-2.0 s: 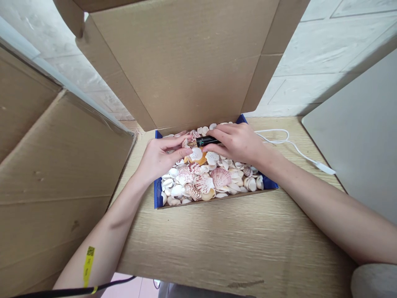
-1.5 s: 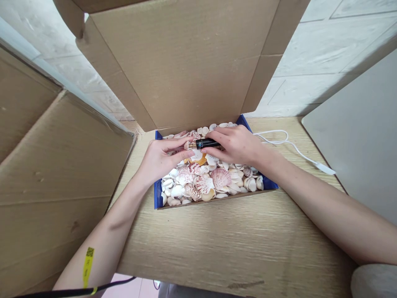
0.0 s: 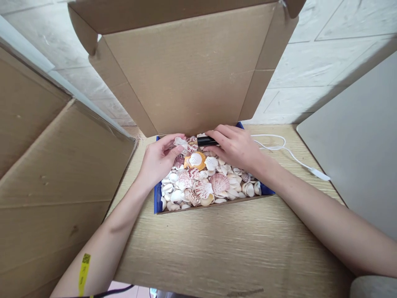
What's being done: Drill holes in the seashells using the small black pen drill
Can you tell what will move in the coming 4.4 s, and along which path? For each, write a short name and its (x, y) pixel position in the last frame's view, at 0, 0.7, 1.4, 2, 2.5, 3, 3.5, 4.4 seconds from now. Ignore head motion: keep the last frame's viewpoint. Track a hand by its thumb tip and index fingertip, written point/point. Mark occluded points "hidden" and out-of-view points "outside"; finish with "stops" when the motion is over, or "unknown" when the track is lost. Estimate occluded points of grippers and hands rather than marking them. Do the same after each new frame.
small black pen drill: (213, 141) (227, 149) (237, 166) (238, 167) (238, 167) (237, 166) (237, 171) (237, 170)
pink-speckled scallop shell: (181, 143) (186, 149) (194, 159) (202, 166) (200, 167) (198, 164) (201, 173) (201, 170)
left hand: (185, 146)/(186, 136) (190, 153)/(194, 142) (197, 162)/(202, 153) (204, 170)/(210, 158) (204, 173)/(207, 164) (203, 171)/(205, 161) (206, 183)/(204, 175) (207, 179)/(205, 171)
right hand: (205, 147)/(207, 137) (222, 155)/(220, 142) (233, 173)/(230, 157) (237, 175)/(231, 158) (238, 173)/(232, 159) (232, 172)/(232, 158) (240, 174)/(235, 168) (237, 176)/(234, 165)

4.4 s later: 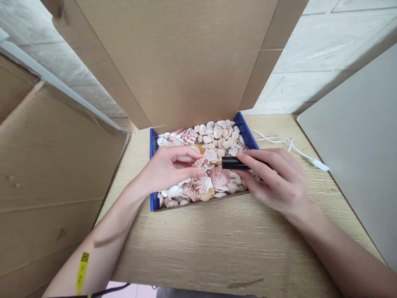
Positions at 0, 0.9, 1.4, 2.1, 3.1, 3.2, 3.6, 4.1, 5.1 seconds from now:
small black pen drill: (239, 163) (240, 160) (243, 160) (241, 165) (236, 170) (235, 170) (234, 169) (235, 168) (241, 159)
pink-speckled scallop shell: (200, 164) (200, 158) (202, 163) (202, 165) (203, 167) (204, 167) (205, 166) (206, 165) (197, 151)
left hand: (206, 174)/(205, 165) (205, 166)/(207, 154) (206, 176)/(208, 158) (206, 177)/(208, 163) (207, 179)/(208, 166) (209, 180)/(210, 166) (211, 178)/(211, 165) (210, 175)/(212, 161) (201, 157)/(204, 145)
right hand: (238, 169)/(237, 158) (238, 166)/(235, 151) (239, 165)/(244, 154) (237, 170)/(241, 160) (231, 177)/(235, 163) (230, 177)/(234, 163) (228, 178)/(231, 162) (228, 174)/(230, 160) (236, 164)/(237, 154)

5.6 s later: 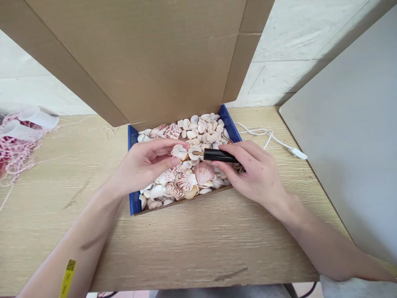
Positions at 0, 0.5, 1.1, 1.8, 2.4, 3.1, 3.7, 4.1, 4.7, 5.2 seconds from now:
small black pen drill: (222, 156) (222, 156) (222, 156) (221, 160) (223, 155) (219, 164) (219, 161) (214, 167) (227, 153) (224, 156)
pink-speckled scallop shell: (179, 152) (180, 153) (180, 156) (183, 163) (183, 161) (185, 164) (185, 167) (185, 168) (165, 134) (165, 135)
left hand: (184, 160)/(189, 146) (182, 161)/(189, 150) (182, 162)/(190, 152) (187, 170)/(194, 160) (187, 169)/(193, 159) (192, 175)/(190, 170) (191, 180)/(188, 177) (191, 181)/(191, 172) (169, 138)/(173, 131) (165, 139)/(163, 122)
right hand: (217, 161)/(218, 151) (216, 163)/(218, 152) (217, 162)/(218, 150) (214, 166)/(217, 155) (223, 163)/(221, 148) (214, 170)/(217, 157) (219, 165)/(217, 156) (210, 175)/(215, 159) (221, 161)/(224, 150) (218, 162)/(222, 150)

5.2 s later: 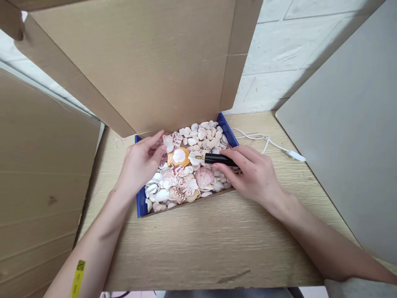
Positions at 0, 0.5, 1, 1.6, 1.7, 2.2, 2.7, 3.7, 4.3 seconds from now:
small white seashell: hidden hidden hidden hidden (176, 168) (178, 156) (183, 163) (179, 162) (180, 164)
left hand: (168, 147)/(166, 131) (166, 146)/(164, 156) (175, 175)/(180, 171) (182, 173)/(187, 167) (183, 173)/(187, 168) (175, 155)/(178, 158) (182, 164)/(183, 165) (181, 169)/(191, 159) (183, 171)/(192, 161)

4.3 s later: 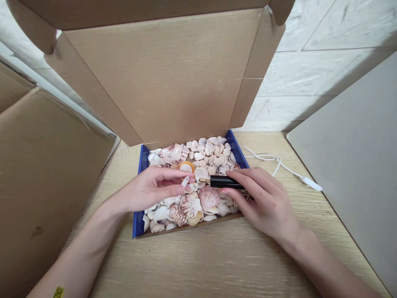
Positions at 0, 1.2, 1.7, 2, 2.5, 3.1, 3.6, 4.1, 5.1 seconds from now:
small black pen drill: (228, 182) (229, 182) (228, 188) (228, 186) (226, 188) (222, 193) (223, 189) (225, 188) (230, 182)
small white seashell: (185, 181) (186, 193) (186, 197) (183, 193) (187, 192) (191, 194) (192, 190) (192, 184) (185, 174)
left hand: (188, 189)/(198, 179) (186, 200)/(199, 187) (188, 206)/(200, 196) (184, 201)/(196, 187) (187, 200)/(201, 188) (191, 204)/(207, 187) (191, 192)/(203, 185) (192, 193)/(201, 178) (186, 181)/(194, 168)
right hand: (226, 189)/(226, 174) (226, 188)/(225, 173) (232, 191)/(227, 181) (224, 192)/(226, 175) (226, 193)/(227, 181) (219, 200)/(223, 184) (220, 199)/(224, 182) (222, 196)/(226, 181) (225, 188)/(230, 176)

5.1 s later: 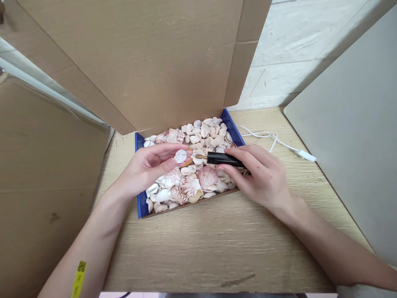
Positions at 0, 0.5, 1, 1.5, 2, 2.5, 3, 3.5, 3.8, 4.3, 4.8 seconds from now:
small black pen drill: (225, 160) (227, 157) (227, 159) (228, 163) (225, 164) (224, 161) (221, 167) (220, 167) (225, 158) stops
small white seashell: (181, 156) (184, 163) (183, 166) (185, 173) (187, 168) (187, 170) (189, 170) (186, 169) (178, 154) (180, 158) (180, 160)
left hand: (182, 162)/(189, 150) (187, 168)/(195, 156) (187, 172)/(194, 159) (186, 181)/(195, 166) (189, 178)/(196, 161) (186, 179)/(196, 162) (189, 181)/(198, 159) (190, 177)/(194, 162) (180, 160)/(183, 143) (182, 166)/(189, 149) (182, 166)/(189, 150)
right hand: (221, 166)/(225, 154) (225, 164)/(223, 148) (223, 165)/(222, 152) (224, 168)/(226, 151) (221, 172)/(224, 158) (222, 169)/(224, 154) (217, 175)/(221, 159) (218, 174)/(221, 159) (221, 166)/(224, 152) stops

